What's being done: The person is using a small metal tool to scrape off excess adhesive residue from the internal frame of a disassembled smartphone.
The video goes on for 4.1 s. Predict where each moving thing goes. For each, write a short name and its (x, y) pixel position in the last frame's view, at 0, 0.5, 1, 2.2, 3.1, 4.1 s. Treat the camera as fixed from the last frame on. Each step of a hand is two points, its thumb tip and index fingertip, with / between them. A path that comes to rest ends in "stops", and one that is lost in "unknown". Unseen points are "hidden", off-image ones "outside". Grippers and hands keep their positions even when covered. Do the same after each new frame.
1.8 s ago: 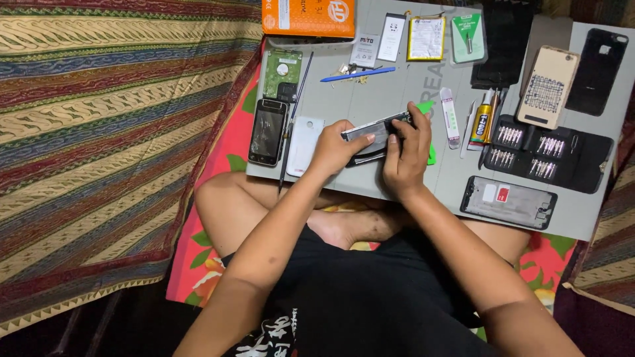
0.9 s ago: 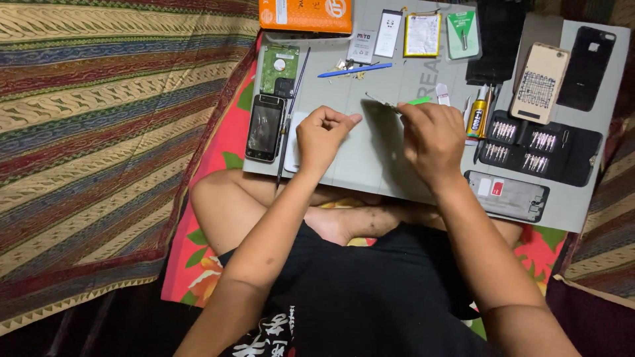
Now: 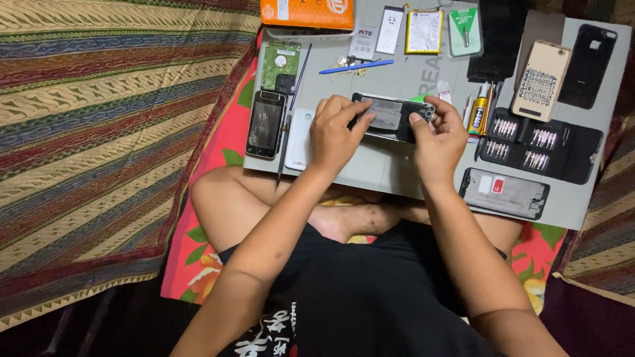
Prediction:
disassembled smartphone frame: (393, 118) (386, 123) (380, 130) hidden (370, 128) (370, 128)
thin dark-handled brush tool: (299, 85) (299, 85) (299, 85) (299, 85) (299, 85) (312, 92)
left hand: (371, 114)/(369, 103) (380, 120)/(360, 83) (351, 119)/(333, 87) (337, 90)/(377, 77) (296, 95)/(291, 95) (310, 91)/(309, 92)
right hand: (412, 117)/(425, 98) (408, 118)/(418, 98) (397, 120)/(411, 100) (345, 149)/(346, 100) (443, 103)/(448, 97) (415, 106)/(417, 95)

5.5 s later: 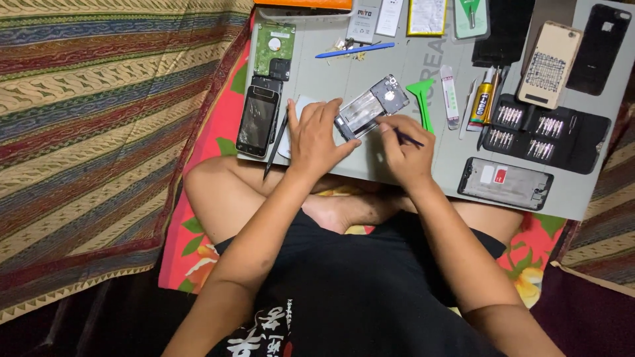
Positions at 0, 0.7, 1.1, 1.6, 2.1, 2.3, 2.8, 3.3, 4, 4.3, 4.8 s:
thin dark-handled brush tool: (397, 133) (395, 127) (407, 135) (402, 137) (402, 125) (400, 124) (397, 124) (384, 139) (422, 115) (404, 131) (397, 133)
right hand: (385, 125)/(378, 124) (383, 121)/(379, 127) (403, 124)/(392, 128) (394, 130)/(387, 133) (400, 120)/(392, 120) (396, 119)/(389, 119) (394, 121)/(388, 121) (377, 129)/(370, 128) (417, 117)/(413, 104) (396, 129)/(392, 125) (389, 127)/(382, 125)

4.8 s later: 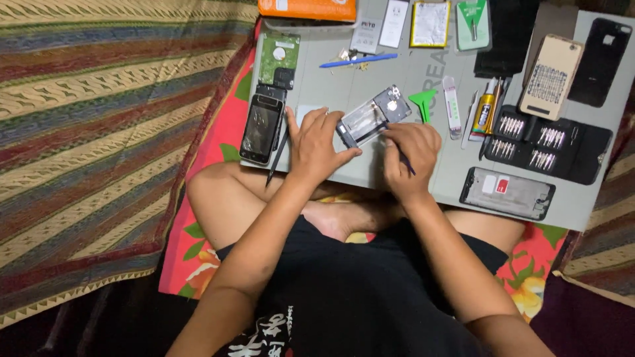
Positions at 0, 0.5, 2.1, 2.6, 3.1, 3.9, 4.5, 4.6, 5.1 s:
thin dark-handled brush tool: (395, 141) (385, 147) (406, 158) (396, 145) (392, 153) (393, 157) (413, 141) (400, 141) (393, 134)
right hand: (389, 134)/(381, 133) (380, 135)/(371, 134) (397, 142)/(390, 144) (390, 139)/(383, 140) (381, 143)/(374, 143) (383, 144)/(377, 142) (400, 135)/(392, 136) (394, 134)/(387, 136) (390, 134)/(381, 131)

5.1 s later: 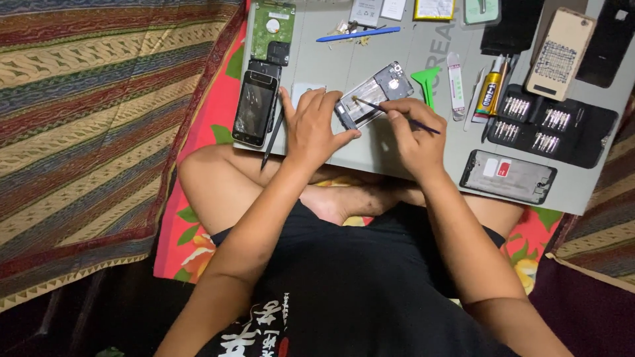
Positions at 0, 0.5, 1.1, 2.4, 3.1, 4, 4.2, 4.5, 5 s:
thin dark-handled brush tool: (396, 115) (421, 125) (411, 137) (416, 133) (410, 127) (402, 134) (387, 139) (396, 134) (419, 124)
left hand: (356, 133)/(339, 95) (356, 133)/(338, 95) (355, 132)/(343, 99) (356, 132)/(344, 104) (357, 127)/(349, 112) (356, 127)/(352, 117) (355, 127)/(352, 117) (355, 126)/(351, 115) (355, 126)/(341, 102)
right hand: (392, 114)/(383, 111) (419, 118)/(408, 119) (401, 125)/(394, 125) (414, 121)/(407, 117) (406, 116)/(400, 112) (395, 121)/(390, 115) (385, 123)/(381, 117) (395, 118)/(389, 110) (425, 118)/(418, 112)

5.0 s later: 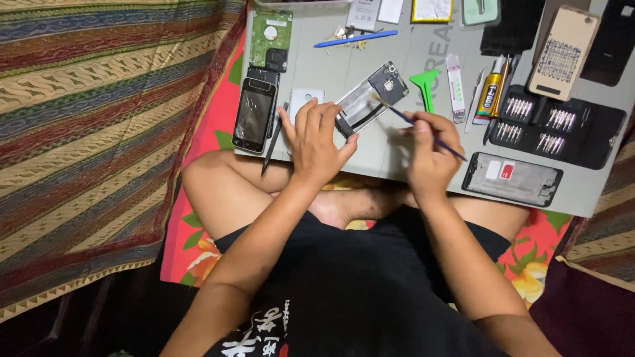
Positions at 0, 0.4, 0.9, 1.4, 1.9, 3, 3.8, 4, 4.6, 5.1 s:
thin dark-handled brush tool: (418, 127) (423, 140) (400, 140) (400, 135) (420, 135) (402, 149) (405, 141) (406, 143) (404, 145) (410, 132)
right hand: (423, 121)/(416, 115) (424, 134)/(419, 131) (401, 132)/(395, 130) (395, 130)/(390, 128) (424, 123)/(416, 121) (400, 137)/(397, 132) (401, 130)/(396, 125) (408, 135)/(402, 130) (406, 133)/(401, 131) (412, 124)/(405, 120)

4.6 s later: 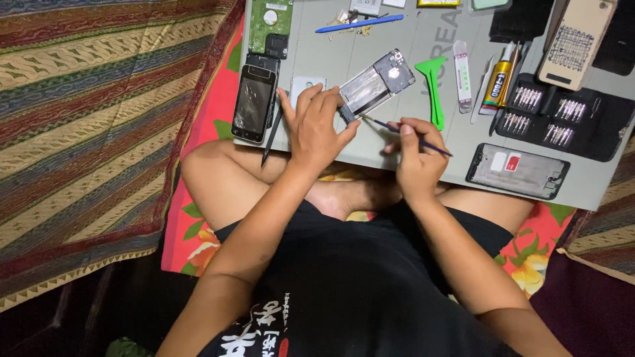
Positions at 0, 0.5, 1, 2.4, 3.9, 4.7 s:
thin dark-handled brush tool: (407, 135) (413, 122) (416, 116) (410, 95) (435, 96) (431, 121)
right hand: (408, 123)/(403, 120) (415, 113)/(408, 109) (419, 106)/(411, 103) (408, 86)/(399, 87) (427, 81)/(420, 82) (428, 106)/(421, 104)

